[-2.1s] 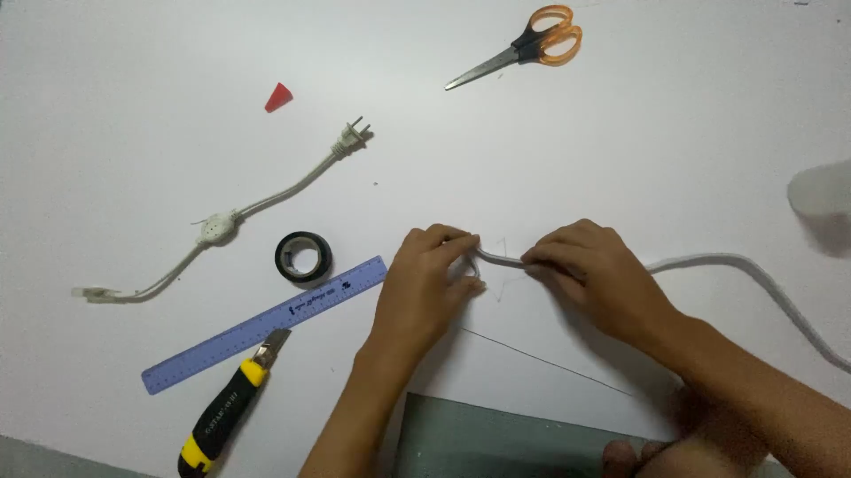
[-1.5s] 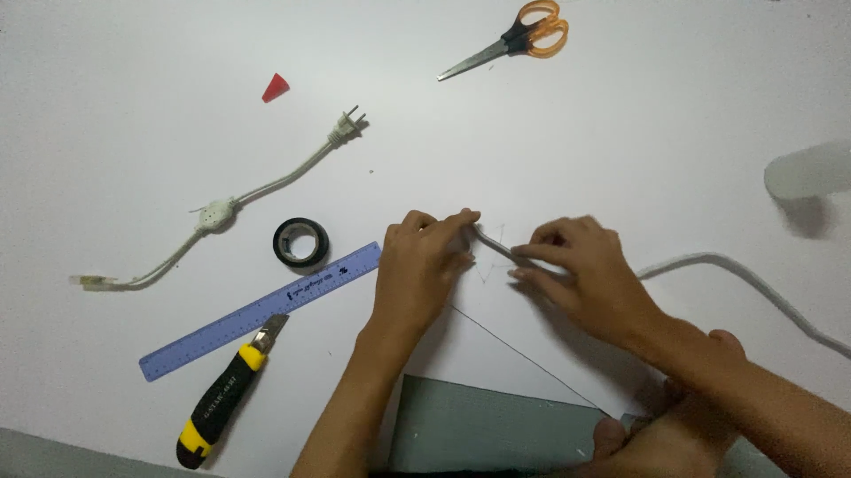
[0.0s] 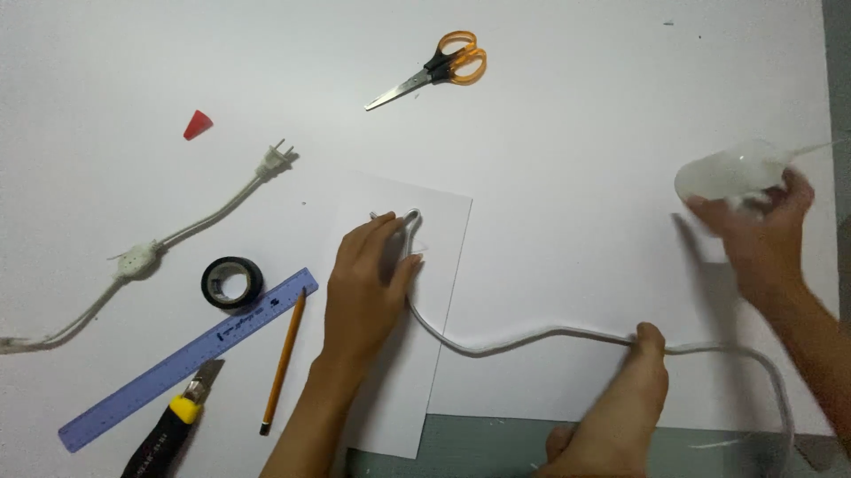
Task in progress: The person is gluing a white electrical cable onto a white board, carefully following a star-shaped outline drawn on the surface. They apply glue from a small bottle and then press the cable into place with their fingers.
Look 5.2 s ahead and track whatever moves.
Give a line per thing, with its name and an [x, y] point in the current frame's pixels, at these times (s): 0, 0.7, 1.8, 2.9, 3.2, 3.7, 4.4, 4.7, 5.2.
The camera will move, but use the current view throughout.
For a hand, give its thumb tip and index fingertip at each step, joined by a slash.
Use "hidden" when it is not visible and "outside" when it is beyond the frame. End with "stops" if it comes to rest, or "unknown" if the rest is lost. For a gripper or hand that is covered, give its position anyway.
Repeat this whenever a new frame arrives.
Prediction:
long white cable: [532, 336] [507, 350] [498, 353] stops
translucent glue bottle: [731, 175] [546, 211] [503, 224] [500, 225] [497, 226] [502, 231] [505, 230] [506, 229] [498, 222]
right hand: [700, 203]/[783, 170] [543, 244]/[538, 176] [528, 247]/[498, 194] [533, 248]/[494, 198] [524, 242]/[493, 199] [533, 252]/[496, 204] [537, 248]/[497, 205] [536, 247]/[499, 204] [530, 243]/[493, 197]

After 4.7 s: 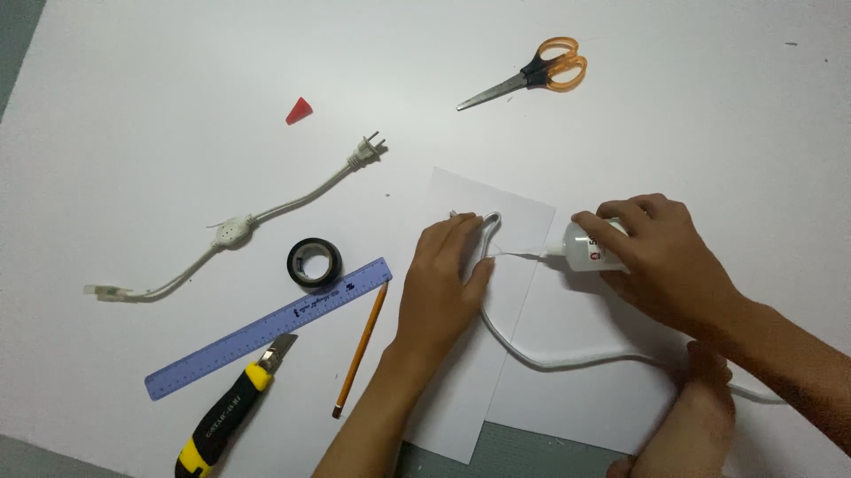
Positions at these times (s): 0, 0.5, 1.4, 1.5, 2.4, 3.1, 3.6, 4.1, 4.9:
long white cable: [572, 362] [572, 360] [573, 362] [574, 362] [549, 384] [659, 346] [657, 318] [659, 288] [654, 282]
translucent glue bottle: [592, 246] [584, 238] [586, 237] [590, 236] [667, 203] stops
small white board with star outline: [476, 327] [476, 327] [476, 327] [476, 327] [477, 334] [505, 350] [522, 351] stops
left hand: [486, 266]/[479, 220] [486, 265]/[480, 220] [487, 267]/[478, 222] [487, 267]/[479, 222] [466, 261]/[470, 231] [465, 286]/[463, 269] [481, 276]/[490, 254] [488, 282]/[490, 262] [496, 286]/[486, 267]
right hand: [607, 270]/[577, 222] [601, 265]/[572, 215] [600, 265]/[578, 212] [600, 269]/[583, 212] [533, 324]/[549, 296] [515, 338]/[523, 316] [533, 302]/[521, 296] [544, 296]/[529, 284] [528, 279]/[520, 273]

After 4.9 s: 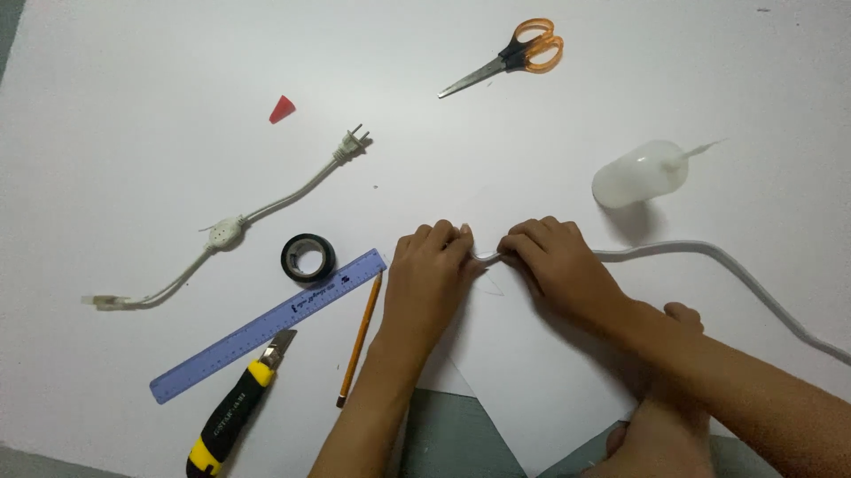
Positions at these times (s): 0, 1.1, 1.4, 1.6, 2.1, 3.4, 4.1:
left hand: [480, 265]/[468, 246] [481, 252]/[474, 232] [482, 248]/[473, 232] [487, 250]/[476, 237] [476, 251]/[474, 238] stops

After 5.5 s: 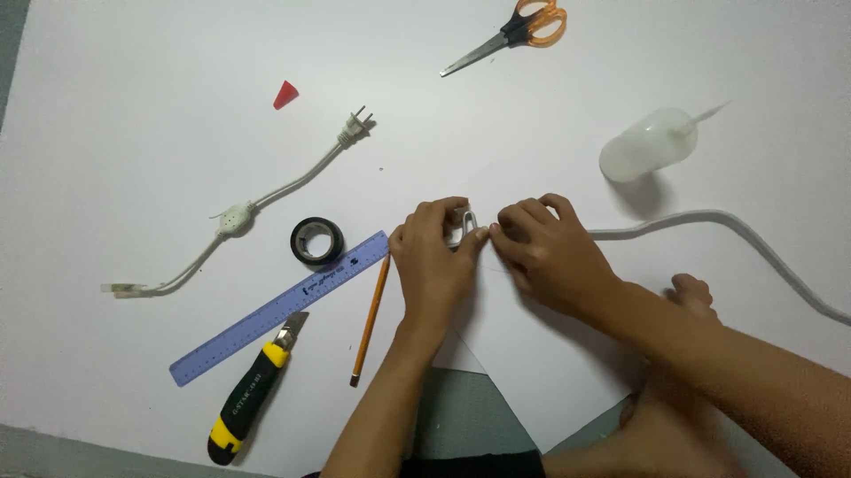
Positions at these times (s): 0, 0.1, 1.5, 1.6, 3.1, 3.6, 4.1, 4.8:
left hand: [491, 230]/[467, 209] [491, 231]/[468, 208] [487, 222]/[466, 214] [487, 222]/[466, 214] [494, 226]/[462, 211] [467, 216]/[460, 210] [484, 227]/[464, 216] [471, 216]/[461, 219]
right hand: [506, 252]/[497, 243] [507, 254]/[499, 243] [513, 236]/[499, 223] [513, 236]/[498, 222] [514, 256]/[486, 229] [486, 248]/[486, 231] stops

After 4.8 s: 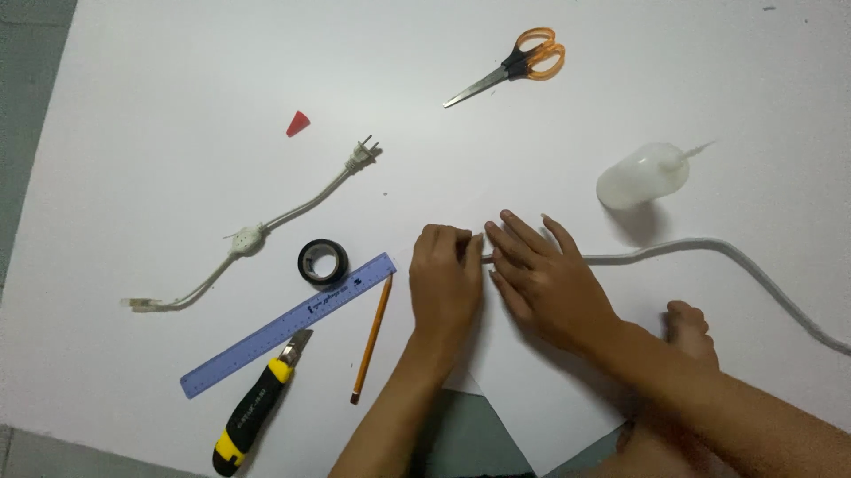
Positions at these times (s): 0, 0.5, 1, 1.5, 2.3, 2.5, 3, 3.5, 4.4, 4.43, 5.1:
long white cable: [632, 258] [633, 258] [634, 255] [637, 253] [636, 253] [638, 257] [638, 252] [637, 254] [627, 225] [627, 223] [641, 213]
small white board with star outline: [505, 332] [505, 332] [505, 332] [505, 332] [505, 332] [505, 332] [505, 332] [505, 332] [492, 300] [492, 298] [497, 288]
left hand: [477, 240]/[468, 242] [477, 242]/[461, 240] [459, 270]/[452, 257] [457, 260]/[471, 233] [481, 252]/[481, 244] [490, 253]/[480, 247] [492, 245]/[485, 237] [495, 248]/[481, 241] [459, 244]/[452, 241] [458, 243]/[452, 241] [446, 279]/[449, 216]
right hand: [494, 275]/[487, 253] [497, 273]/[491, 256] [496, 273]/[491, 257] [496, 277]/[488, 258] [497, 274]/[485, 256] [499, 274]/[487, 257] [500, 275]/[491, 249] [498, 289]/[489, 250] [530, 256]/[518, 232] [531, 255]/[520, 229] [544, 237]/[542, 208]

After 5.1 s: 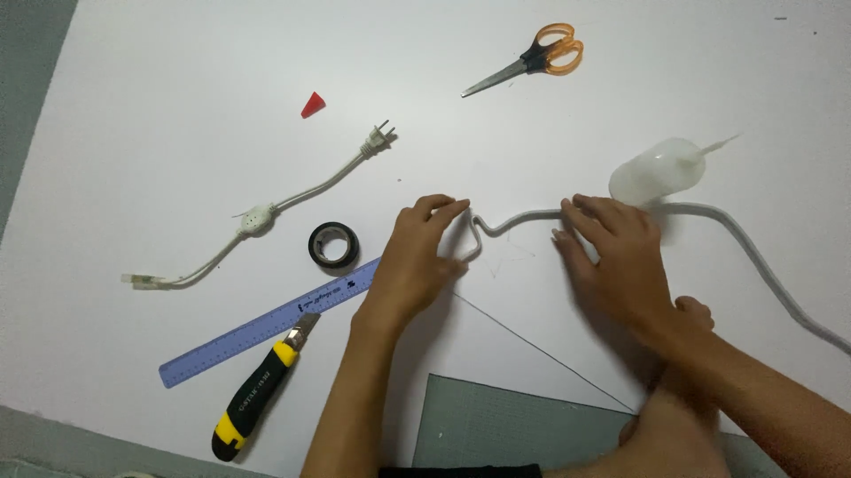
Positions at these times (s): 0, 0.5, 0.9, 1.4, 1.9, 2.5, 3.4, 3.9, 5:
long white cable: [658, 208] [628, 204] [634, 205] [639, 205] [638, 202] [640, 205] [651, 205] [659, 204] [602, 208]
small white board with star outline: [516, 276] [519, 277] [522, 271] [533, 287] stops
left hand: [460, 268]/[465, 206] [467, 281]/[492, 228] [478, 297]/[479, 252] [497, 271]/[493, 262] [485, 265]/[482, 247] [494, 315]/[496, 251] [491, 310]/[489, 265] [555, 270]/[521, 212] [482, 265]/[490, 245]
right hand: [559, 230]/[558, 202] [502, 330]/[547, 229] [539, 337]/[535, 231] [538, 264]/[508, 216] [553, 277]/[504, 242] [543, 289]/[495, 256] [574, 266]/[530, 223] [593, 252]/[549, 204] [606, 182]/[659, 137]

